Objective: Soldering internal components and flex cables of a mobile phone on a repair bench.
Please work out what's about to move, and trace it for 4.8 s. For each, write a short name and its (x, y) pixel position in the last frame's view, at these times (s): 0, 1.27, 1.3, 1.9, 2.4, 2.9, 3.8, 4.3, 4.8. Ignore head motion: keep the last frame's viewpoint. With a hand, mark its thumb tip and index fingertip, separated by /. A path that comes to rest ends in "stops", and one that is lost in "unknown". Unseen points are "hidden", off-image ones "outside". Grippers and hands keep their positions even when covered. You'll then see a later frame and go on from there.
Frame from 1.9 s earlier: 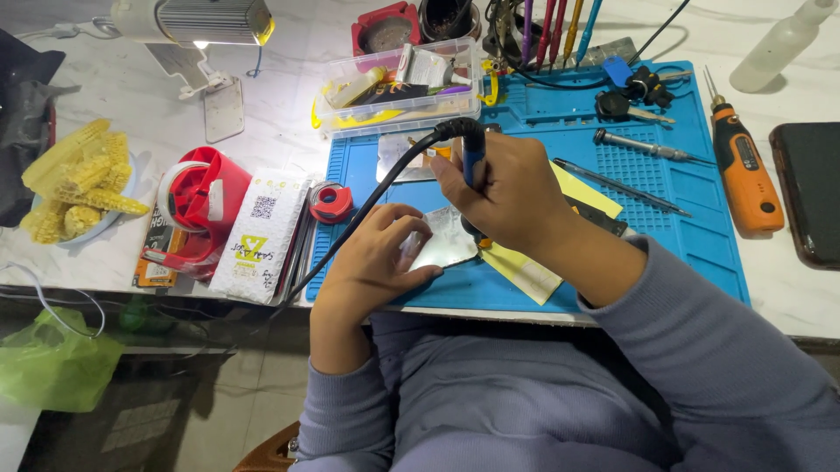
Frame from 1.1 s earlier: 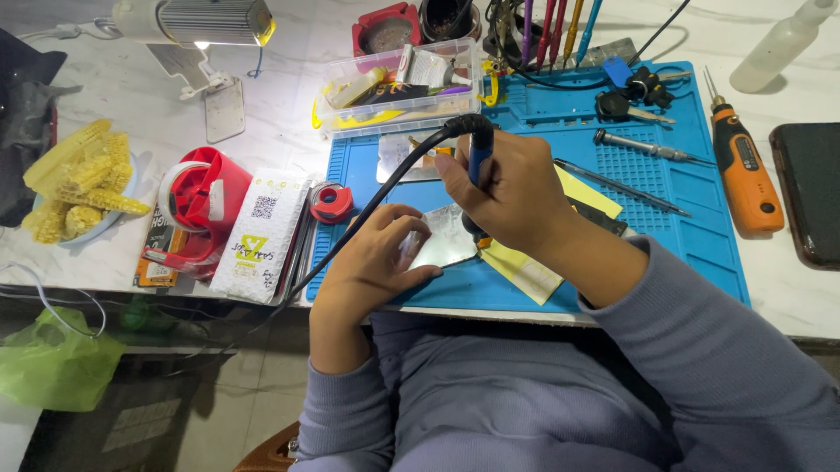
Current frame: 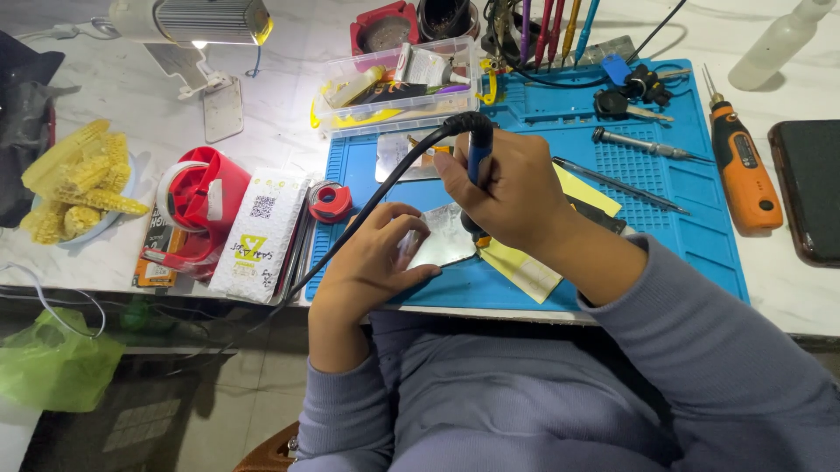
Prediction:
blue-handled soldering iron: (479, 157) (478, 161) (478, 161) (486, 167) (487, 167) (476, 173) stops
small red solder wire spool: (329, 202) (336, 204) (335, 203) (370, 229) (392, 265) (389, 282) (389, 282) (385, 276) (385, 275)
left hand: (437, 272)/(426, 236) (352, 214)/(332, 187) (349, 217)/(330, 186) (376, 237)/(373, 206) (398, 268)/(417, 246) (396, 294)/(415, 273) (393, 295)/(411, 274) (391, 285)/(406, 265) (392, 285)/(405, 267)
right hand: (441, 156)/(468, 185) (438, 158)/(467, 183) (438, 158)/(466, 182) (447, 157)/(475, 179) (446, 160)/(474, 181) (434, 170)/(462, 192) stops

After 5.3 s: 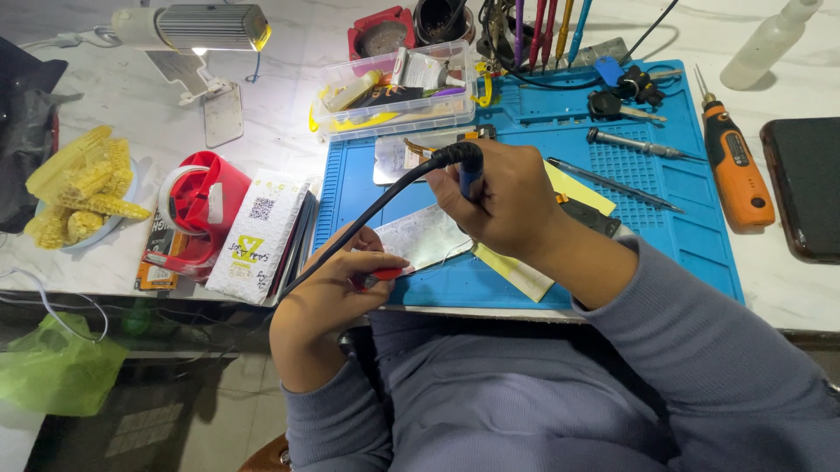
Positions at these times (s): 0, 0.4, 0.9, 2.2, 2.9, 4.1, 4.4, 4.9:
left hand: (390, 283)/(403, 264) (391, 285)/(403, 266) (391, 284)/(404, 266) (393, 284)/(405, 264) (390, 299)/(401, 257) (434, 245)/(443, 245) stops

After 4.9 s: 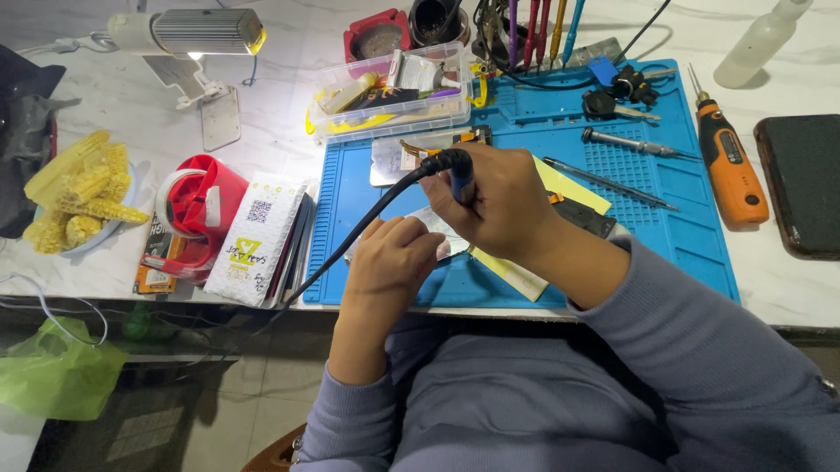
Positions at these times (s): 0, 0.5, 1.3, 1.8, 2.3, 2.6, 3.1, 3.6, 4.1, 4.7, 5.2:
blue-handled soldering iron: (462, 180) (463, 178) (461, 181) (461, 183) (455, 195) (451, 203) (460, 188) (458, 186) (462, 182) stops
left hand: (434, 243)/(442, 243) (435, 243)/(440, 244) (435, 243)/(439, 243) (434, 243)/(436, 245) (432, 244)/(431, 250) (431, 245)/(428, 252) (431, 246)/(435, 248) (426, 245)/(435, 243) (421, 249)/(424, 232) (398, 293)/(391, 227) (383, 284)/(381, 231)
right hand: (424, 175)/(451, 197) (424, 172)/(452, 196) (427, 176)/(454, 198) (424, 177)/(453, 198) (419, 186)/(448, 206) (418, 192)/(443, 208) (423, 183)/(450, 201) (422, 181)/(451, 201) (425, 178)/(451, 197) stops

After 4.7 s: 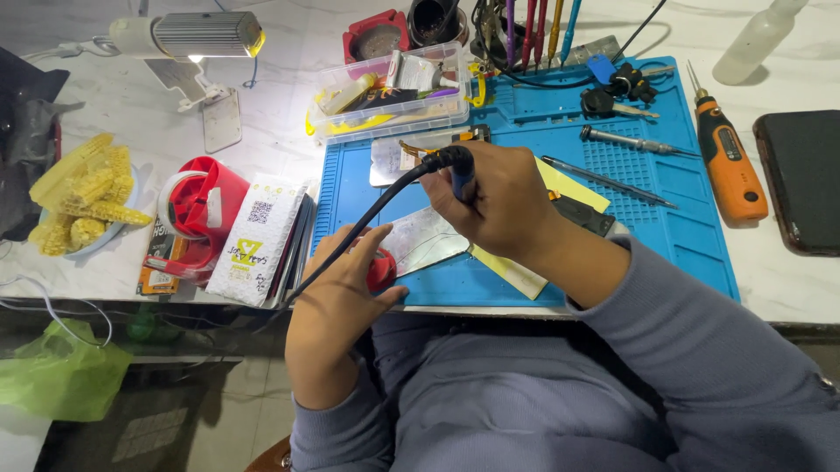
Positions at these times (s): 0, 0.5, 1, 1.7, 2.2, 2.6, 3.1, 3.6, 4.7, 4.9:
small red solder wire spool: (379, 270) (376, 263) (367, 207) (352, 211) stops
left hand: (398, 291)/(390, 225) (383, 282)/(381, 229) (376, 215)/(362, 186) (425, 247)/(413, 210) (454, 261)/(440, 209) (453, 258)/(440, 211) (452, 255)/(431, 210) stops

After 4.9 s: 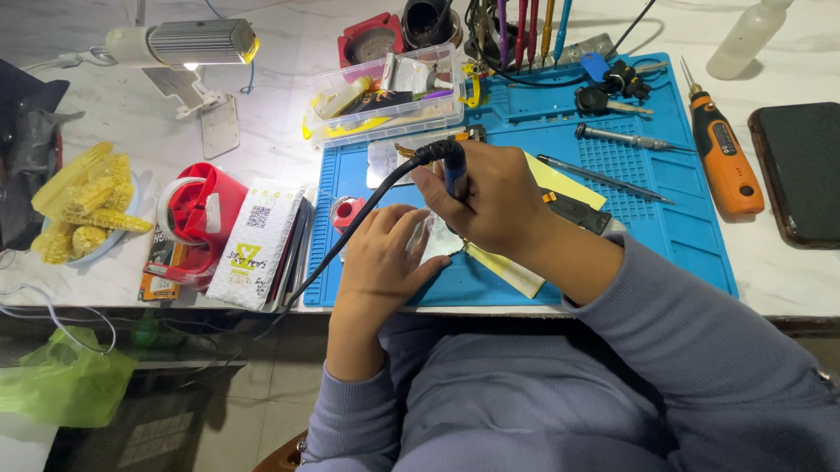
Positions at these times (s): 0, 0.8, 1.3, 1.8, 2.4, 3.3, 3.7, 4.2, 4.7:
blue-handled soldering iron: (454, 170) (473, 185) (516, 314) (522, 340) (519, 337) (528, 334) stops
left hand: (447, 258)/(426, 213) (444, 257)/(426, 232) (440, 273)/(412, 257) (442, 270)/(418, 252) (441, 269)/(415, 251) (441, 270)/(417, 250) stops
right hand: (415, 172)/(445, 193) (427, 173)/(454, 192) (496, 318)/(502, 298) (512, 344)/(516, 333) (508, 341)/(512, 330) (518, 339)/(523, 329) stops

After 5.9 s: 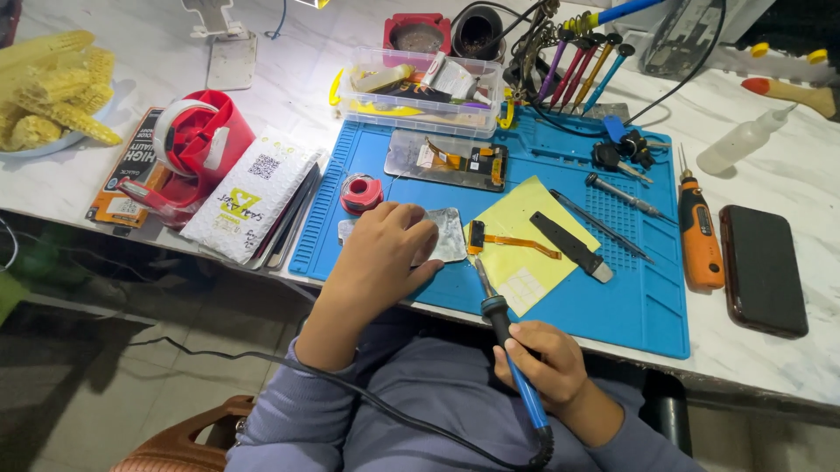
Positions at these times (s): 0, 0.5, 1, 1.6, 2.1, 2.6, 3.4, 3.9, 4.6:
orange flex cable with connector board: (509, 241) (500, 217) stops
left hand: (438, 266)/(421, 253) (443, 264)/(424, 252) (440, 266)/(422, 250) (441, 264)/(421, 251) (452, 262)/(430, 246) (449, 258)/(432, 238) (447, 257)/(428, 234) stops

